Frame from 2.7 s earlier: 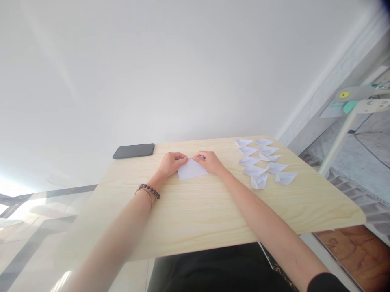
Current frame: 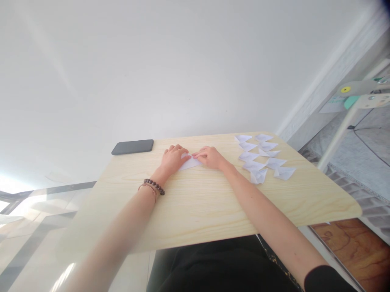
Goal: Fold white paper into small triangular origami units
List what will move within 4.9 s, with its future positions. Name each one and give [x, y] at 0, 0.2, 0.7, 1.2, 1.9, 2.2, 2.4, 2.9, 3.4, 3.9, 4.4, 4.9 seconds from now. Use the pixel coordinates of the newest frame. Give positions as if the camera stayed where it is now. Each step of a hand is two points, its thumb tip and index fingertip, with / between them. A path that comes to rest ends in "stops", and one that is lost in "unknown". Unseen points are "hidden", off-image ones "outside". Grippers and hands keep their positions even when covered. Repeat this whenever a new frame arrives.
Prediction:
left hand: [190, 156]/[189, 155] [190, 157]/[187, 156] [189, 156]/[188, 159] [188, 155]/[185, 158] [189, 158]/[187, 162] [186, 158]/[185, 162] [186, 158]/[185, 162] [184, 155]/[184, 159] [185, 155]/[184, 160] [185, 156]/[184, 160] [181, 152]/[179, 157] [178, 157]/[184, 155]
right hand: [199, 157]/[193, 160] [198, 156]/[193, 157] [193, 157]/[193, 160] [198, 157]/[196, 161] [193, 158]/[194, 164] [194, 159]/[195, 163] [194, 158]/[194, 163] [198, 158]/[203, 163] [196, 154]/[201, 163] [197, 158]/[200, 164] [194, 154]/[197, 157] [196, 154]/[196, 148]

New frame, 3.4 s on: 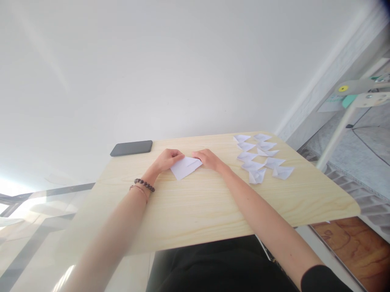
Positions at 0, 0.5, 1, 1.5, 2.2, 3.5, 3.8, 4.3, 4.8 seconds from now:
white sheet of paper: [185, 167] [184, 167] [181, 163] [186, 162] [188, 154] [189, 155] stops
left hand: [184, 156]/[183, 161] [183, 156]/[182, 160] [179, 153]/[178, 157] [177, 158]/[183, 156] [181, 158]/[186, 156] [192, 171]/[196, 161] [192, 171]/[196, 162] [193, 171]/[196, 163] [192, 172]/[195, 166]
right hand: [195, 155]/[200, 163] [195, 158]/[199, 164] [192, 154]/[196, 157] [195, 155]/[195, 149] [189, 162]/[188, 160] [196, 153]/[199, 156] stops

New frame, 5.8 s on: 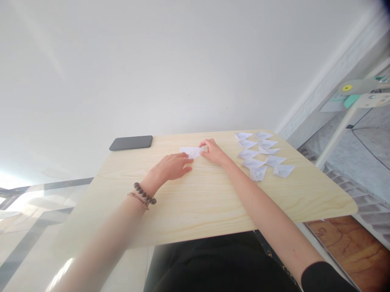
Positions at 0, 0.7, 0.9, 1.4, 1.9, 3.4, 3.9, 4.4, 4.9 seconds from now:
left hand: [192, 168]/[194, 163] [191, 168]/[193, 163] [192, 168]/[193, 164] [191, 167]/[194, 164] [189, 157]/[188, 149] [191, 159]/[192, 156] [190, 158]/[194, 154] [188, 156]/[189, 153] [188, 153]/[184, 149]
right hand: [202, 153]/[200, 148] [203, 154]/[199, 145] [196, 158]/[198, 147] [206, 152]/[198, 143] [196, 156]/[196, 148] [195, 152]/[195, 154] [196, 154]/[195, 156] [197, 156]/[198, 154] [195, 152]/[195, 146]

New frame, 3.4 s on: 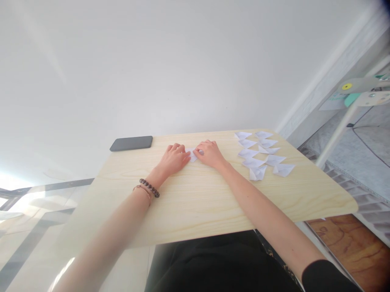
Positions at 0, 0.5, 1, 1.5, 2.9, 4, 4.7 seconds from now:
left hand: [190, 159]/[191, 156] [190, 158]/[194, 154] [188, 156]/[189, 153] [188, 153]/[184, 149] [188, 152]/[186, 149] [185, 154]/[185, 149] [187, 157]/[186, 152]
right hand: [195, 151]/[195, 154] [195, 154]/[194, 156] [197, 156]/[197, 154] [195, 151]/[195, 146] [192, 152]/[193, 146] [194, 156]/[190, 149] [192, 157]/[190, 152]

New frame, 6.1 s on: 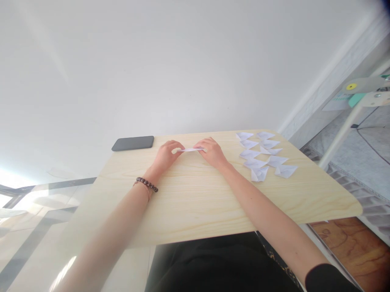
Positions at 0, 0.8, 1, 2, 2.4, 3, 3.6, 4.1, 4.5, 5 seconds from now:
right hand: [199, 150]/[193, 150] [199, 150]/[196, 151] [199, 150]/[196, 151] [200, 150]/[199, 151] [200, 150]/[199, 148] [200, 154]/[199, 143] [205, 152]/[198, 147] [196, 153]/[193, 151] [192, 154]/[190, 153] [194, 150]/[192, 151]

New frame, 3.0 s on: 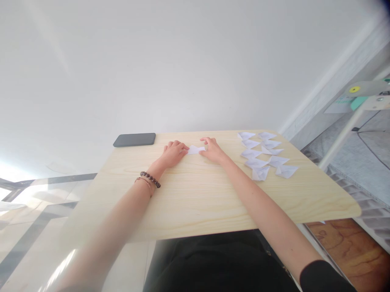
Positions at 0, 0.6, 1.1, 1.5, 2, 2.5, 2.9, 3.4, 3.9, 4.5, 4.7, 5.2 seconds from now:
white sheet of paper: [195, 150] [193, 148] [193, 149] [190, 149] [191, 149] [191, 146] [191, 145] [192, 147] [190, 144] [191, 146] [189, 145] [194, 147]
left hand: [187, 152]/[188, 150] [185, 150]/[189, 146] [188, 150]/[188, 150] [189, 150]/[190, 150] [188, 149]/[190, 150] [183, 146]/[186, 146] [180, 146]/[185, 145] [188, 150]/[191, 143] [181, 146]/[183, 146] [189, 152]/[190, 140] [188, 149]/[188, 140] [189, 150]/[190, 149]
right hand: [201, 152]/[201, 141] [206, 150]/[199, 145] [197, 151]/[194, 149] [193, 152]/[191, 151] [195, 147]/[193, 149] [199, 145]/[197, 146] [202, 143]/[200, 145] [197, 147]/[196, 149] [199, 147]/[201, 149] [200, 146]/[200, 141] [199, 146]/[198, 143] [200, 144]/[199, 148]

